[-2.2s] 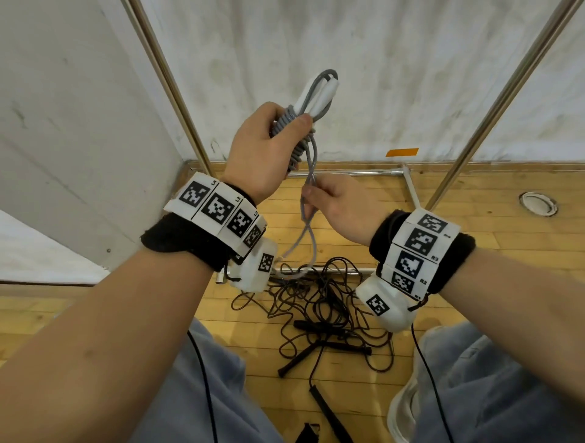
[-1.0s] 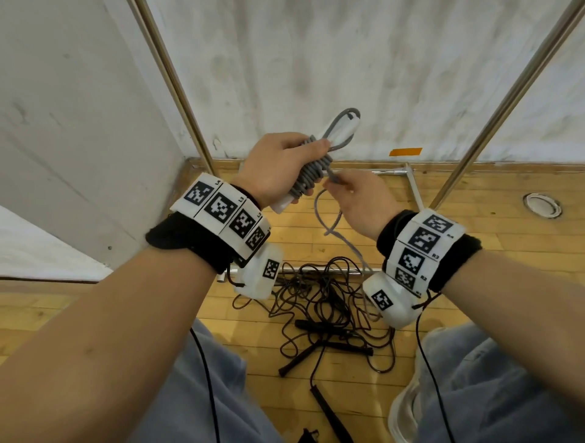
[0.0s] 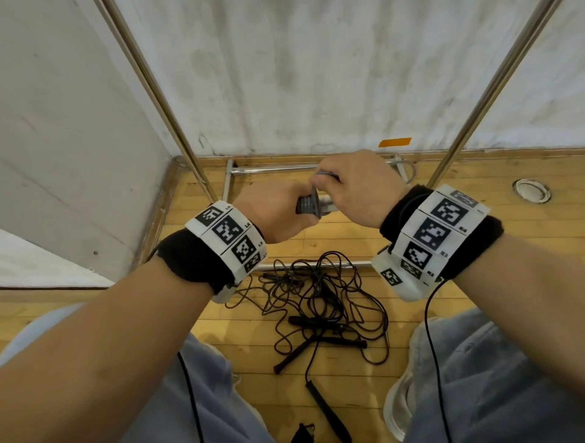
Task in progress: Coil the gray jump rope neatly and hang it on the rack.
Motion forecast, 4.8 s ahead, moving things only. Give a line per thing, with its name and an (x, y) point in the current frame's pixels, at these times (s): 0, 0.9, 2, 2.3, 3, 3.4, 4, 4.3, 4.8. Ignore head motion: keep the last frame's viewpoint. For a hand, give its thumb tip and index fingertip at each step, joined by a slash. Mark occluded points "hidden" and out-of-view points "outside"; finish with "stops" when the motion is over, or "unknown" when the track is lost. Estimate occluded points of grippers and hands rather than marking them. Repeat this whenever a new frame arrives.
gray jump rope with white handles: (309, 204) (282, 144) (313, 199) (310, 181) (281, 160) (297, 188) (310, 196) (314, 192) (292, 150)
left hand: (320, 213)/(314, 204) (306, 139)/(292, 147) (338, 215)/(309, 209) (335, 188)/(328, 173) (299, 164)/(286, 148) (310, 195)/(297, 187) (334, 204)/(320, 189) (336, 200)/(331, 181) (319, 147)/(301, 156)
right hand: (312, 170)/(318, 186) (309, 149)/(305, 185) (316, 152)/(343, 178) (321, 141)/(333, 170) (301, 180)/(310, 202) (310, 183)/(326, 201) (309, 166)/(337, 189) (312, 157)/(347, 181) (313, 159)/(308, 170)

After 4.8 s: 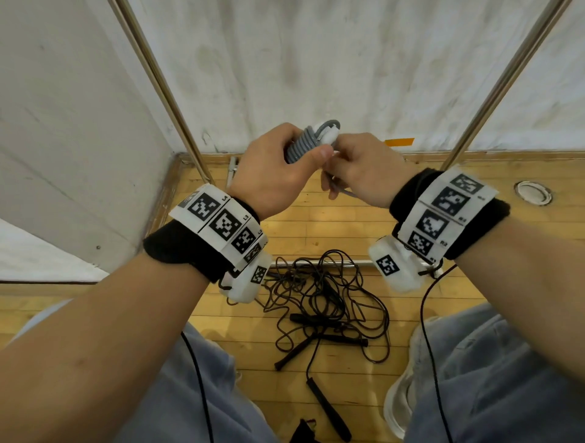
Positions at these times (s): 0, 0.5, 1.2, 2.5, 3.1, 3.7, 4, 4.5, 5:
gray jump rope with white handles: (301, 146) (297, 163) (321, 169) (306, 178) (306, 175) (302, 179) (302, 171) (306, 173) (304, 158)
left hand: (328, 143)/(309, 153) (316, 170)/(295, 161) (354, 175)/(334, 182) (318, 140)/(318, 141) (311, 133)/(300, 139) (305, 138)/(295, 140) (299, 123)/(293, 130) (308, 131)/(299, 130) (331, 153)/(307, 140)
right hand: (322, 156)/(317, 167) (322, 182)/(331, 190) (316, 136)/(330, 147) (321, 152)/(322, 168) (322, 140)/(314, 159) (322, 140)/(314, 138) (320, 146)/(320, 138) (328, 141)/(321, 140) (318, 142)/(323, 124)

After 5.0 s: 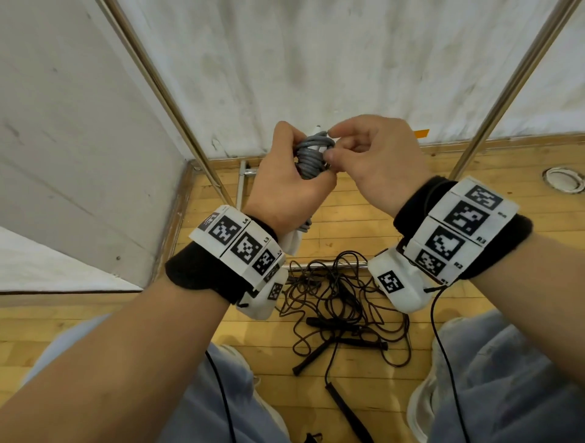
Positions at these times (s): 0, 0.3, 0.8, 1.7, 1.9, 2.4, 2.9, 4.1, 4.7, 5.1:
gray jump rope with white handles: (309, 166) (309, 172) (318, 195) (315, 196) (312, 191) (324, 185) (324, 175) (320, 170) (306, 149) (314, 166)
left hand: (337, 161)/(311, 148) (336, 157)/(311, 146) (340, 161)/(334, 151) (328, 156)/(321, 150) (323, 141)/(320, 148) (326, 127)/(324, 139) (314, 118)/(312, 121) (328, 121)/(311, 122) (341, 122)/(323, 139) (345, 135)/(339, 151)
right hand: (322, 149)/(327, 130) (337, 146)/(330, 135) (340, 154)/(344, 147) (332, 168)/(337, 157) (334, 163)/(338, 154) (339, 143)/(345, 145) (343, 128)/(344, 127) (342, 124)/(327, 137) (336, 117)/(326, 141) (349, 118)/(346, 146)

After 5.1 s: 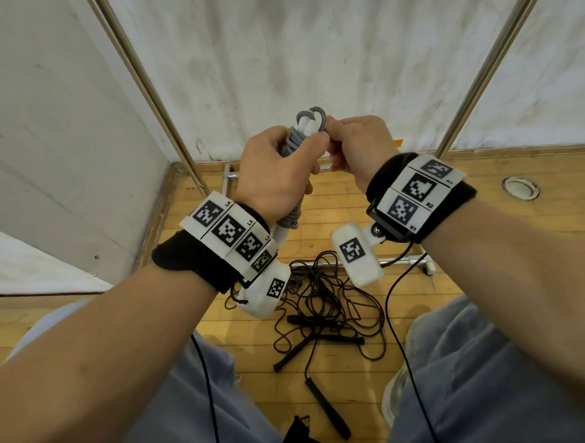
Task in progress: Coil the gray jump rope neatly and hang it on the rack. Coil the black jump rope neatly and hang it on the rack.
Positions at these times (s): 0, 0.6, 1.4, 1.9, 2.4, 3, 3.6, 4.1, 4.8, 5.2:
gray jump rope with white handles: (292, 160) (290, 167) (283, 7) hidden hidden hidden hidden hidden hidden hidden
left hand: (319, 132)/(315, 147) (309, 150)/(304, 143) outside unknown
right hand: (325, 120)/(321, 144) (304, 116)/(301, 130) outside unknown

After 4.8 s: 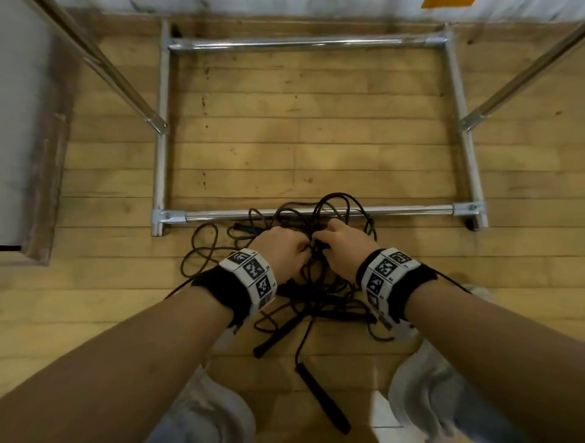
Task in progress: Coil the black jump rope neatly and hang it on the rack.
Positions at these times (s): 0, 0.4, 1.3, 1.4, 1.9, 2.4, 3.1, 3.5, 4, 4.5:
black jump rope: (316, 265) (320, 266) (320, 388) hidden hidden hidden hidden hidden hidden hidden
left hand: (310, 249)/(307, 251) (321, 263)/(316, 261) (318, 169)/(323, 176) (320, 143)/(321, 159) unknown
right hand: (324, 248)/(311, 236) (326, 253)/(321, 247) (335, 113)/(338, 129) (335, 62)/(339, 87) unknown

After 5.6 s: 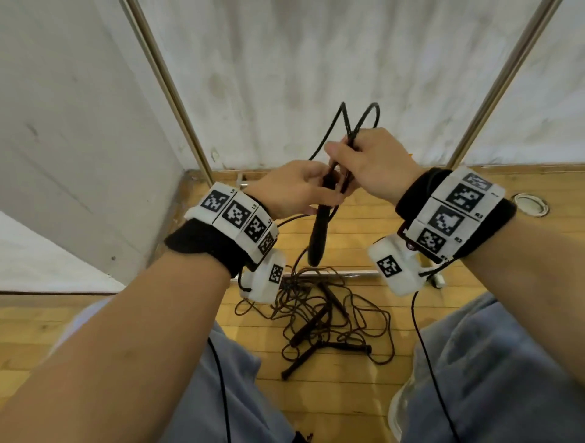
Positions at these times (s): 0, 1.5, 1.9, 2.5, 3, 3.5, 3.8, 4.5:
black jump rope: (327, 201) (326, 204) (297, 197) (317, 202) (299, 197) (325, 201) (311, 200) (324, 192)
left hand: (343, 196)/(346, 188) (324, 185)/(315, 194) (288, 129)/(293, 140) (323, 178)/(314, 184) (293, 126)/(297, 143) (338, 185)/(327, 191) (310, 139)/(310, 156) (329, 171)/(326, 177)
right hand: (324, 141)/(331, 166) (392, 85)/(375, 100) (290, 228)/(292, 235) (353, 114)/(342, 128) (307, 231)/(304, 237) (379, 108)/(368, 119) (312, 198)/(305, 196) (366, 113)/(355, 124)

